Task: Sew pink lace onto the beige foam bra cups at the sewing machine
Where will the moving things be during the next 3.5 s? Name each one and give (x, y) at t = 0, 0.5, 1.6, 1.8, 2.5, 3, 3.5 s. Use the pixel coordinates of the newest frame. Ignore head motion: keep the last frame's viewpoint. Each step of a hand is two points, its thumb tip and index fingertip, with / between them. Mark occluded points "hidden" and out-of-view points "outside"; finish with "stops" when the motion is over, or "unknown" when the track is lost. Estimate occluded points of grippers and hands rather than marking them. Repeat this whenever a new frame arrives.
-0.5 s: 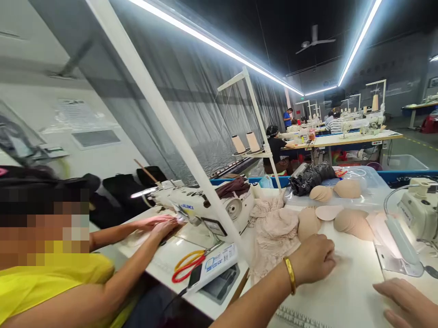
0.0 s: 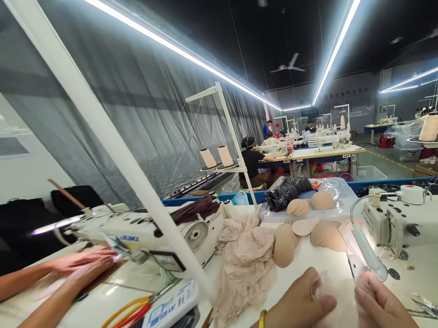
pale foam bra cup: (305, 227) (308, 226) (351, 270) (355, 281) hidden hidden hidden
pink lace piece: (339, 296) (331, 294) (350, 298) (355, 300) (369, 292) stops
left hand: (334, 292)/(321, 286) (310, 226)/(308, 221) (338, 279)/(342, 285) (355, 310)/(345, 303) (359, 283)/(356, 292) (367, 292)/(366, 294) (371, 291)/(370, 290)

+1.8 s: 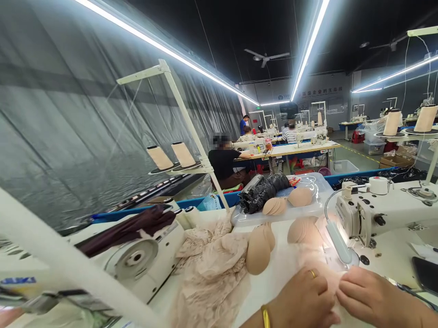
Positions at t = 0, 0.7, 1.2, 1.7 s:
pink lace piece: (333, 296) (345, 284) stops
left hand: (333, 307)/(323, 302) (336, 278)/(333, 288) (344, 285)/(343, 288) (347, 284)/(346, 283)
right hand: (345, 297)/(334, 302) (361, 283)/(354, 291) (363, 281)/(351, 285) (363, 281)/(354, 287)

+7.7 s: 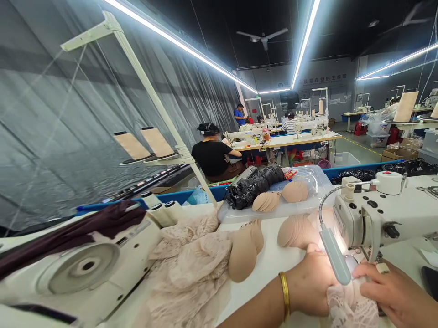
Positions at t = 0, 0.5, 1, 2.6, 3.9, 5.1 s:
pink lace piece: (350, 302) (350, 299) (349, 295) (347, 291) (348, 286) (338, 266)

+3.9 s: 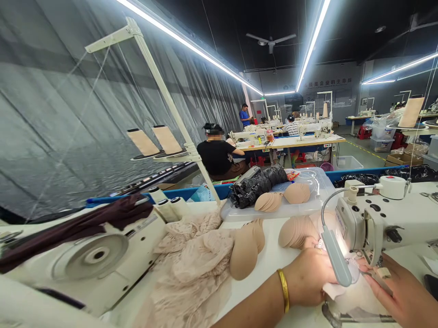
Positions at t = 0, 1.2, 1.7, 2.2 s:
pink lace piece: (348, 290) (338, 270) (328, 249) (321, 238)
left hand: (333, 287)/(334, 288) (346, 310)/(339, 315) (346, 296)/(340, 297) (317, 217)/(317, 210)

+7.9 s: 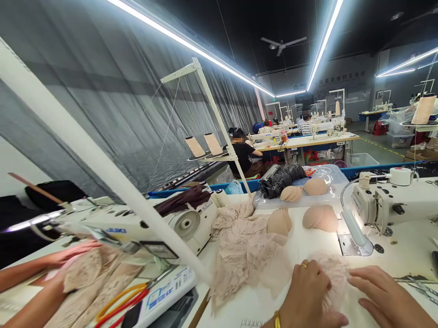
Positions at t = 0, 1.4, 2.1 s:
sheer pink mesh piece: hidden (322, 246) (335, 261)
left hand: outside/(330, 293) (302, 233)/(299, 236) (321, 267)/(320, 265)
right hand: (355, 295)/(340, 284) (343, 251)/(341, 258) (354, 270)/(351, 260)

